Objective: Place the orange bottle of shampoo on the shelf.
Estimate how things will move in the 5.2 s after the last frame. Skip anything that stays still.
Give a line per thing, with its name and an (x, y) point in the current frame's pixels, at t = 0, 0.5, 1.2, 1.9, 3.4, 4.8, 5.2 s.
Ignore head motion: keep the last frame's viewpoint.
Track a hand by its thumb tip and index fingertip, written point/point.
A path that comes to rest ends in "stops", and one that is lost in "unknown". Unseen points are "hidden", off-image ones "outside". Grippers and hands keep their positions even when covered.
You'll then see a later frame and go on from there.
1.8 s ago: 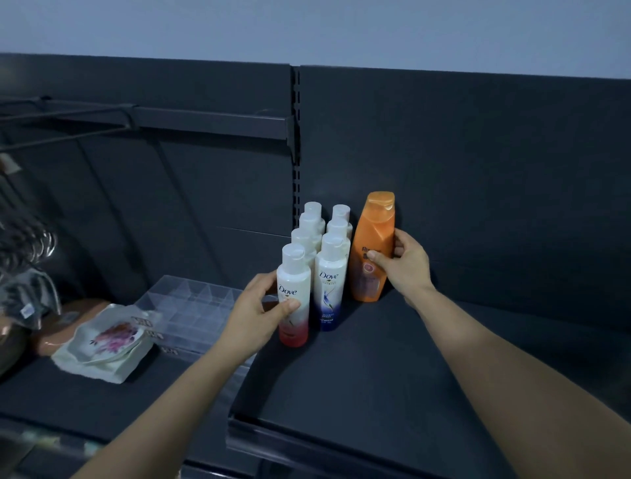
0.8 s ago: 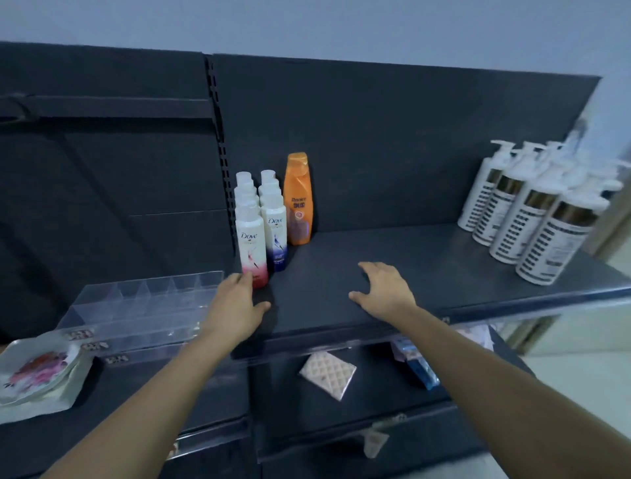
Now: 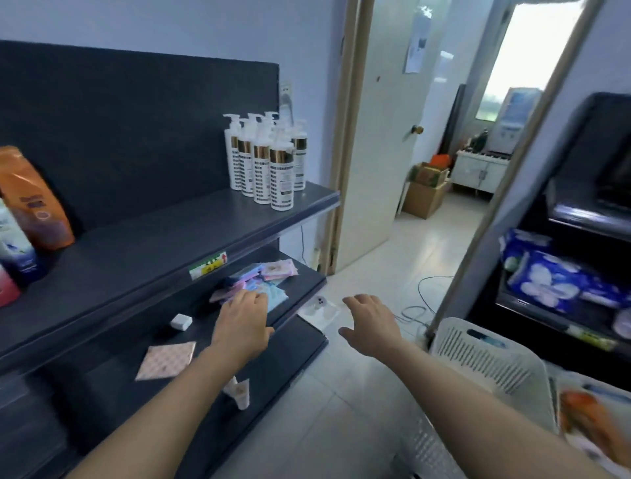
orange shampoo bottle: hidden (595, 429) (595, 429) (561, 414) (591, 463) (469, 400) (319, 392)
orange shampoo bottle: (592, 420) (592, 420) (592, 420) (592, 421) (604, 471) (478, 370) (358, 347)
left hand: (276, 322)/(266, 295) (475, 394)/(462, 361) (612, 424)/(608, 400) (585, 447)/(562, 420) (594, 424)/(606, 454) (490, 377)/(478, 380) (346, 379)/(325, 365)
right hand: (339, 326)/(345, 300) (538, 425)/(543, 396) outside (621, 441)/(613, 427) outside/(614, 452) (503, 370)/(504, 353) (371, 356)/(373, 328)

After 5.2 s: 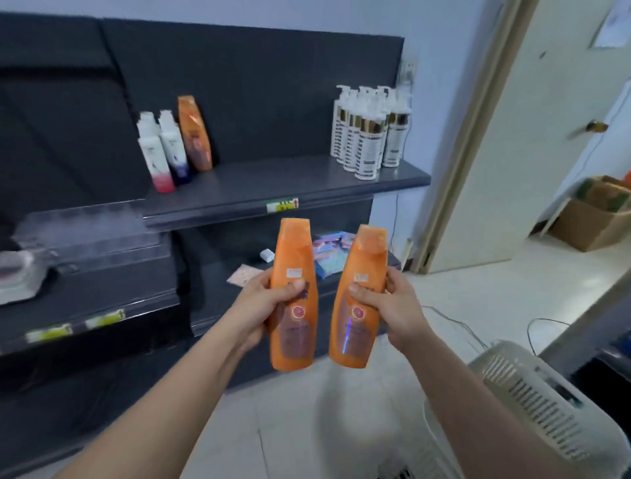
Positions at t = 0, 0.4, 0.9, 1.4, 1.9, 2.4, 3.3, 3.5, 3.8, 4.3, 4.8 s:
orange shampoo bottle: (293, 295) (227, 214) (209, 158) (214, 140) (210, 142) (206, 144) (206, 143) (204, 141) stops
orange shampoo bottle: (359, 296) (286, 210) (257, 150) (245, 135) (236, 136) (225, 133) stops
left hand: (310, 289)/(304, 277) (238, 208)/(231, 196) (217, 151)/(206, 141) (219, 135)/(210, 125) (213, 136)/(207, 124) (218, 145)/(198, 132) (215, 145)/(199, 130) (212, 144)/(197, 128) (209, 145)/(192, 126) (226, 163)/(212, 139) (272, 183)/(267, 165)
right hand: (347, 291)/(362, 274) (275, 211)/(290, 191) (249, 153)/(259, 134) (239, 139)/(248, 126) (230, 141)/(237, 128) (218, 136)/(227, 125) (221, 134)/(231, 121) (221, 133)/(232, 120) (221, 133)/(234, 121) (250, 153)/(251, 141) (301, 185)/(308, 173)

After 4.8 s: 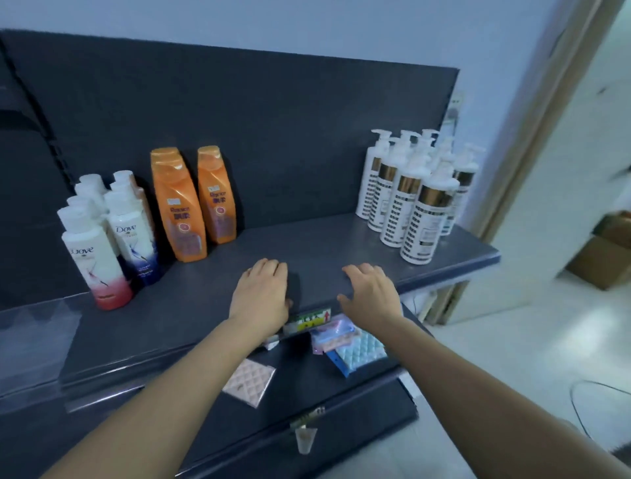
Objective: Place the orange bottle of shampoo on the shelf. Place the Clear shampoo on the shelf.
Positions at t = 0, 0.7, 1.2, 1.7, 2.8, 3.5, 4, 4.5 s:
left hand: (294, 296)/(285, 262) outside outside outside unknown
right hand: (340, 293)/(347, 270) outside unknown

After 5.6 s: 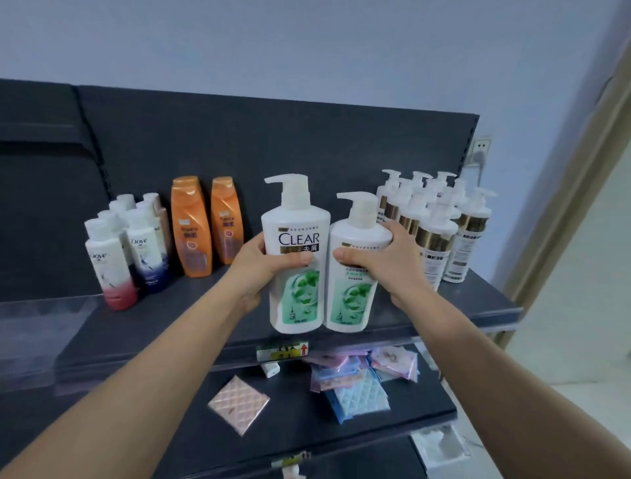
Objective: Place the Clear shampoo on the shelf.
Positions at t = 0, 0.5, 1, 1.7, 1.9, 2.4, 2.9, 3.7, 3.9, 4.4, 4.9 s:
white and green Clear pump bottle: (296, 265) (294, 232) (288, 225) (289, 224) (290, 221) (291, 221) (290, 222) (290, 222) (290, 222) hidden hidden
white and green Clear pump bottle: (355, 271) (337, 237) (327, 224) (328, 224) (328, 221) (328, 220) (328, 222) (328, 222) (328, 222) hidden hidden
left hand: (312, 261)/(304, 240) (305, 232)/(298, 219) (297, 230)/(291, 216) (293, 238)/(283, 219) (295, 236)/(284, 218) (297, 235)/(283, 217) (300, 269)/(288, 252) (372, 404)/(378, 367) outside/(439, 448) outside unknown
right hand: (333, 252)/(366, 228) (324, 228)/(345, 212) (317, 217)/(335, 203) (319, 232)/(337, 215) (319, 230)/(337, 214) (319, 230)/(339, 213) (339, 270)/(345, 247) (436, 451)/(448, 415) outside unknown

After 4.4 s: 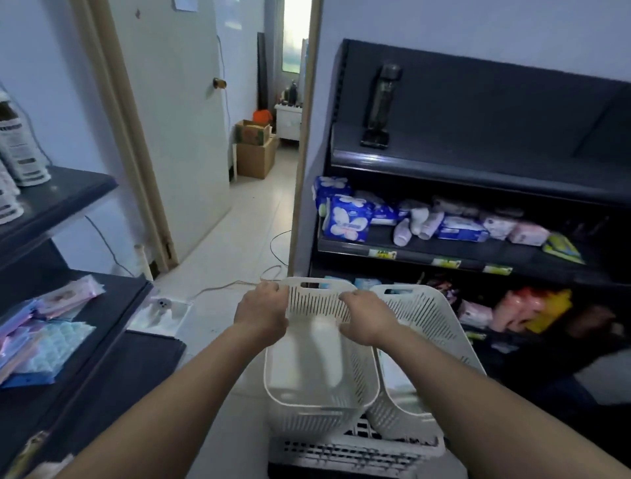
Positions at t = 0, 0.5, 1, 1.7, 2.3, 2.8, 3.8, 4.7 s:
white and green Clear pump bottle: hidden (372, 356) (372, 356) (368, 363) (371, 375) (393, 378) (402, 366) (325, 334)
white and green Clear pump bottle: hidden (426, 392) (426, 392) (426, 409) (430, 415) (429, 405) (424, 376) (350, 324)
left hand: (284, 315)/(282, 295) (401, 327)/(396, 315) (410, 352)/(403, 338) (395, 376)/(368, 346) (404, 378)/(369, 357) (419, 372)/(390, 363) (404, 314)/(412, 331) (331, 278)/(351, 289)
right hand: (342, 324)/(343, 299) (434, 351)/(433, 328) (436, 368)/(442, 356) (420, 380)/(431, 347) (420, 378)/(426, 343) (413, 358)/(426, 356) (422, 313)/(417, 323) (361, 286)/(355, 281)

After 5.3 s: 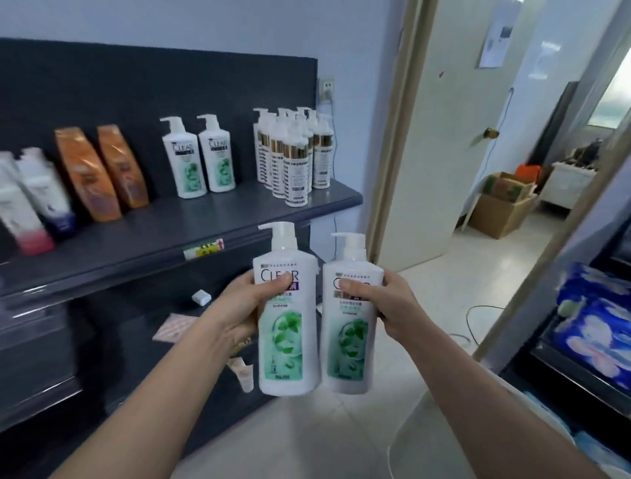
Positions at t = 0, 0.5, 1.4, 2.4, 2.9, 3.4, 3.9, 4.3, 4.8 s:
white and green Clear pump bottle: (287, 318) (219, 238) (192, 186) (191, 187) (191, 185) (195, 168) (195, 168) hidden hidden
white and green Clear pump bottle: (349, 322) (270, 226) (229, 166) (225, 163) (225, 162) (224, 163) (224, 163) hidden hidden
left hand: (292, 286)/(293, 277) (220, 199)/(210, 189) (194, 157)/(180, 144) (200, 176)/(188, 158) (203, 173)/(186, 151) (208, 186)/(202, 151) (290, 214)/(295, 186) (384, 289)/(393, 262) (540, 428)/(558, 390)
right hand: (339, 292)/(345, 279) (261, 211)/(270, 195) (223, 159)/(231, 144) (220, 169)/(226, 152) (222, 169)/(230, 146) (238, 184)/(252, 164) (325, 230)/(336, 214) (438, 324)/(457, 309) outside

